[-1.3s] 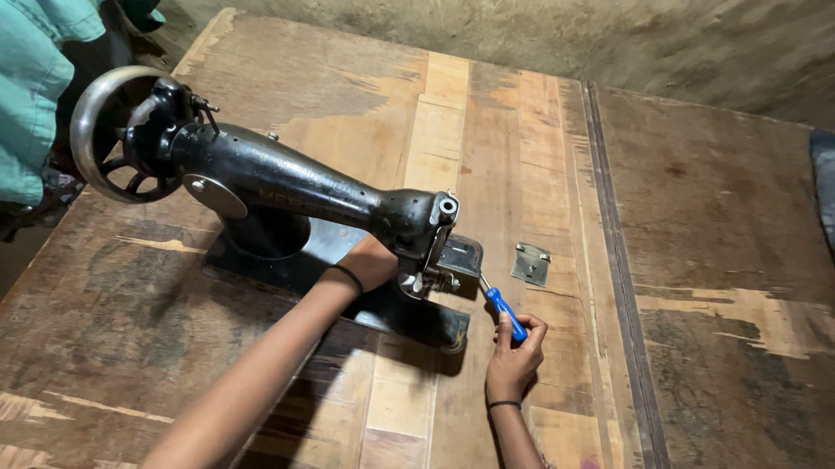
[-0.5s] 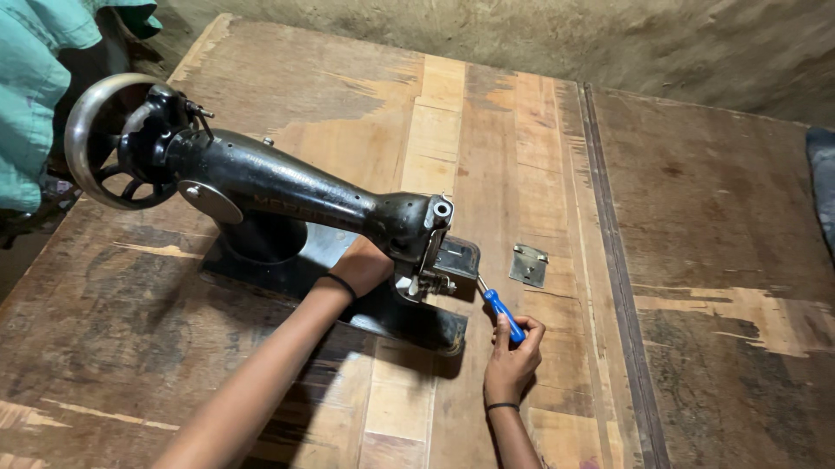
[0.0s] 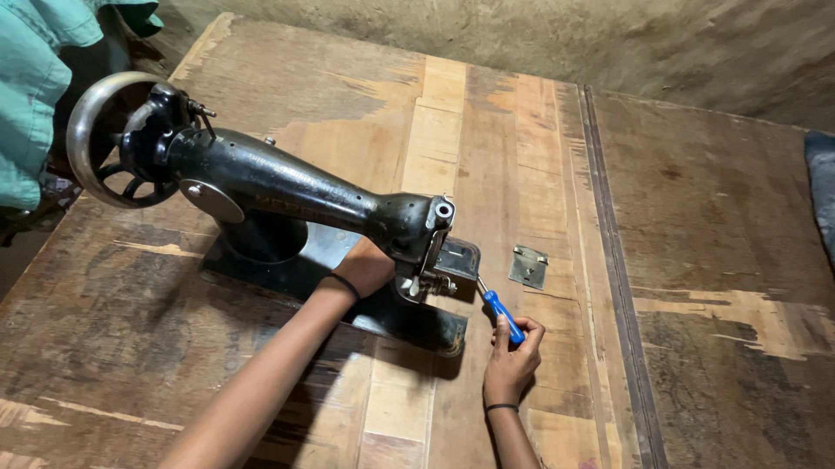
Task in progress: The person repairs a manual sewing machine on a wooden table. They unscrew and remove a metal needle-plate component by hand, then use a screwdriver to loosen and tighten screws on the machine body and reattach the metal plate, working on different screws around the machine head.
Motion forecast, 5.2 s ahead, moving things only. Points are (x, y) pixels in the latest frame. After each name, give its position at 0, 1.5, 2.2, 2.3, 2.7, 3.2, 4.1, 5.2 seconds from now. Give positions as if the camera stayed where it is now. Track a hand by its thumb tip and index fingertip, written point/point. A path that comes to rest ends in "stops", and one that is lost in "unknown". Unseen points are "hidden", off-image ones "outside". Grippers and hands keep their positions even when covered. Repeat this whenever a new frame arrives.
blue-handled screwdriver: (500, 311) (495, 307) (505, 328) (504, 329) (501, 332) (500, 331) (490, 300) (490, 300)
left hand: (404, 253)/(411, 242) (414, 330)/(409, 326) (519, 306)/(516, 301) (519, 293)/(516, 287) (511, 273)/(508, 267) (518, 267)/(514, 260) (438, 315)/(430, 309) (427, 284)/(398, 258)
right hand: (502, 317)/(513, 324) (498, 311)/(509, 318) (493, 319)/(503, 315) (487, 324)/(504, 318) (496, 333)/(506, 317) (496, 332)/(507, 314) (494, 305)/(508, 312) (493, 302)/(507, 308)

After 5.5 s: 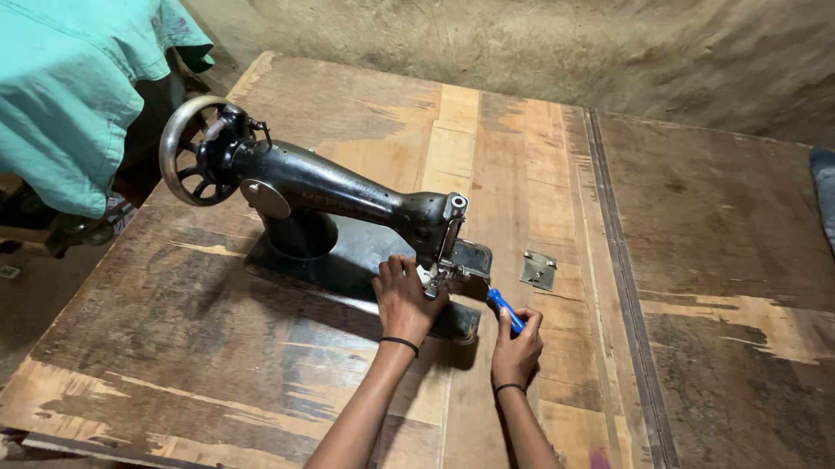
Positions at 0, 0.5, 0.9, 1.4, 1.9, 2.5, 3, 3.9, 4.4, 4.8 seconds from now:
left hand: (445, 291)/(415, 264) (447, 284)/(414, 264) (440, 284)/(401, 258) (439, 281)/(407, 259) (447, 293)/(414, 252) (206, 183)/(169, 172) (127, 116)/(146, 151) (158, 195)/(170, 177) (182, 202)/(201, 181) (292, 253)/(271, 255)
right hand: (505, 311)/(520, 315) (503, 310)/(518, 315) (500, 312)/(516, 315) (515, 264)/(512, 261) (472, 199)/(448, 203) (522, 315)/(536, 306) (511, 316)/(526, 308) stops

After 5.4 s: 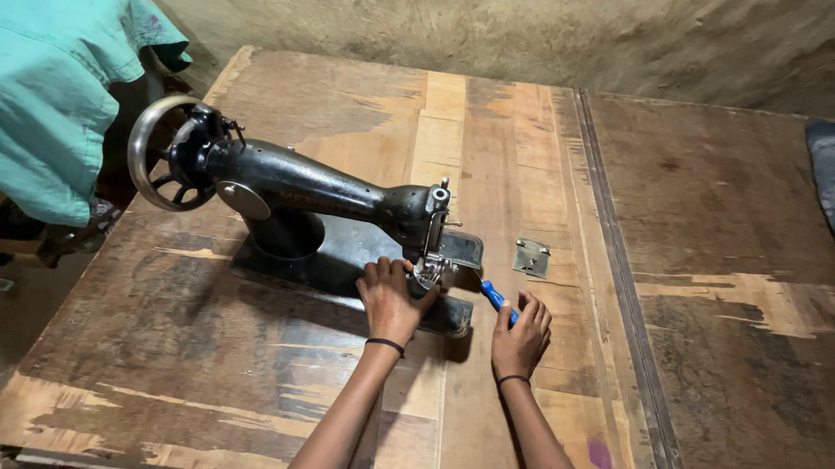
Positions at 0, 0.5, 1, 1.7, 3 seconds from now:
blue-handled screwdriver: (496, 298) (496, 298) (496, 298) (496, 298) (544, 266)
semicircular metal needle plate: (423, 274) (434, 272) (439, 265) (539, 284) (543, 293)
left hand: (437, 288)/(409, 272) (442, 288)/(412, 272) (440, 286)/(416, 269) (426, 295)/(418, 264) (408, 250)/(419, 241)
right hand: (506, 303)/(522, 295) (507, 296)/(504, 297) (455, 270)/(463, 260) (557, 286)/(568, 283) (576, 255)/(581, 260)

